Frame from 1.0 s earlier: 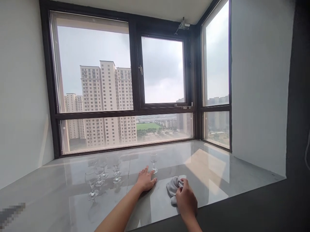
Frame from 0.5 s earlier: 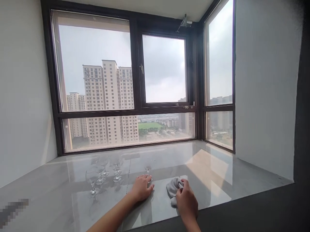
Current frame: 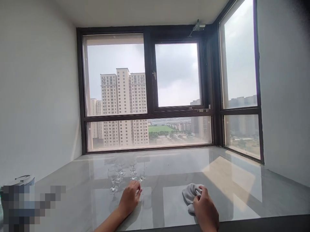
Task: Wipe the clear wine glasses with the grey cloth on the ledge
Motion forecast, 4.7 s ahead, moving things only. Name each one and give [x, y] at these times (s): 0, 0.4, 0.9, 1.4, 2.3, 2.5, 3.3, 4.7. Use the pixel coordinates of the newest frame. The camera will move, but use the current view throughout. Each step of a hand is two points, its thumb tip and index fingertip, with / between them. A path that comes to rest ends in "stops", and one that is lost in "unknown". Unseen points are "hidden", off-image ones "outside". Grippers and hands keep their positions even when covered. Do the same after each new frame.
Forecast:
grey cloth: [191, 195] [190, 195] [159, 179] [169, 177] [158, 186] [156, 188] [156, 195] [157, 192]
clear wine glass: [141, 177] [160, 174] [156, 179] [161, 181] [151, 175] [150, 172] [156, 175] [165, 172]
left hand: [139, 189]/[140, 191] [153, 179]/[156, 179] [154, 182]/[155, 183] [154, 185]/[157, 187] [150, 179]/[151, 182] [150, 178]/[151, 181] [152, 181]/[156, 181] [135, 177]/[131, 171]
right hand: [199, 195]/[198, 188] [196, 193]/[196, 184] [158, 178]/[160, 172] [173, 175]/[176, 170] [158, 181]/[163, 171] [157, 182]/[160, 172] [153, 179]/[160, 165] [160, 175]/[166, 165]

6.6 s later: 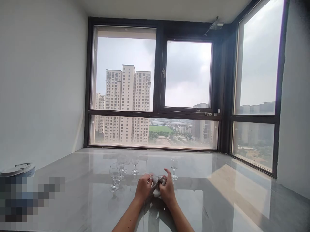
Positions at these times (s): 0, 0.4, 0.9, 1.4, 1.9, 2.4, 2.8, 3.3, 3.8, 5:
grey cloth: [158, 185] [158, 190] [158, 198] [160, 194] [158, 196] [156, 195] [156, 195] [156, 195] [148, 193] [159, 182]
clear wine glass: [155, 180] [153, 183] [158, 180] [167, 177] [177, 175] [176, 171] [176, 172] [175, 176] stops
clear wine glass: [114, 176] [114, 176] [114, 176] [114, 176] [114, 176] [114, 176] [116, 173] [115, 174] [133, 167] [156, 179]
left hand: [151, 178]/[154, 177] [155, 175]/[155, 179] [159, 181]/[160, 181] [158, 191]/[161, 176] [146, 188]/[151, 185] [131, 172]/[128, 167] [122, 171]/[110, 170] [119, 176]/[108, 175] [132, 173]/[131, 165] [155, 179]/[155, 178]

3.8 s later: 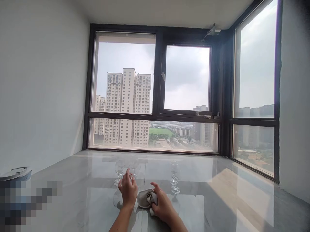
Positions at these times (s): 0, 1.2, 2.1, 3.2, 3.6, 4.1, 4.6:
grey cloth: [147, 199] [158, 187] [164, 188] [184, 194] [186, 194] [176, 205] [180, 201]
clear wine glass: [132, 171] [155, 183] [162, 186] [175, 193] [176, 192] [175, 196] [177, 188]
left hand: [131, 178]/[130, 169] [154, 184]/[154, 183] [153, 186]/[155, 177] [123, 176]/[118, 175] [124, 177]/[116, 173] [122, 177]/[119, 172] [123, 178]/[120, 173]
right hand: [156, 206]/[151, 184] [158, 189]/[162, 177] [160, 189]/[166, 179] [180, 192]/[189, 186] [182, 192]/[192, 187] [174, 210]/[183, 199] [180, 202]/[186, 198]

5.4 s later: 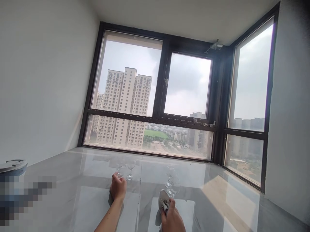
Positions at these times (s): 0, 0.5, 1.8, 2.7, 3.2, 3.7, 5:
grey cloth: [164, 202] [164, 200] [153, 187] [147, 188] [144, 192] [141, 192] [145, 186]
clear wine glass: [121, 170] [121, 170] [146, 188] [141, 184] [141, 186] hidden [158, 173]
left hand: [120, 178]/[117, 173] [120, 178]/[118, 173] [140, 188]/[145, 186] [141, 179]/[141, 181] [146, 185]/[144, 187] unknown
right hand: [166, 208]/[167, 199] [167, 207]/[167, 198] [157, 190]/[159, 183] [147, 191]/[152, 181] [146, 195]/[148, 184] [145, 201]/[144, 185] [146, 194]/[149, 182]

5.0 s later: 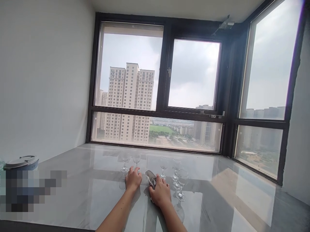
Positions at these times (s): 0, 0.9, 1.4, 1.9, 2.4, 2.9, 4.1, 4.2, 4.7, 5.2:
grey cloth: [151, 179] [152, 177] [151, 178] [152, 181] [159, 176] [151, 179] [148, 182] [146, 183] [143, 184] [147, 182]
clear wine glass: [137, 161] [139, 163] [140, 165] [148, 169] [154, 172] [149, 171] [150, 169] [150, 170] [150, 170] [155, 170]
left hand: [139, 173]/[140, 169] [139, 173]/[140, 176] [139, 172]/[140, 172] [143, 173]/[145, 174] [148, 174]/[148, 177] [150, 171]/[152, 172] [147, 174]/[149, 174] [137, 170]/[141, 170] [129, 170]/[130, 166] [131, 171]/[131, 169]
right hand: [153, 186]/[156, 175] [153, 185]/[155, 174] [153, 184]/[156, 174] [156, 187]/[153, 174] [163, 180]/[163, 170] [152, 183]/[154, 171] [152, 191]/[149, 177] [150, 192]/[147, 177] [147, 195]/[145, 178] [147, 192]/[147, 178]

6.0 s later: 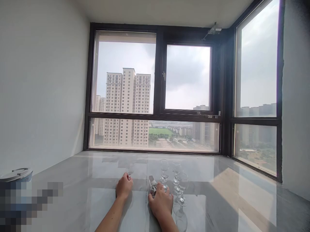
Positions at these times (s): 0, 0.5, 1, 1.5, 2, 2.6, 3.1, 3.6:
grey cloth: [152, 186] [151, 188] [151, 190] [175, 195] [201, 201] [200, 200] [201, 200] [202, 202]
clear wine glass: [130, 169] [138, 173] [148, 186] [159, 192] [149, 183] [166, 186] [165, 185] [132, 171]
left hand: [130, 178]/[130, 179] [138, 181]/[138, 182] [144, 184]/[149, 186] [153, 194]/[153, 199] [152, 187]/[149, 190] [167, 191]/[163, 191] [164, 190]/[163, 190] [132, 176]/[131, 177]

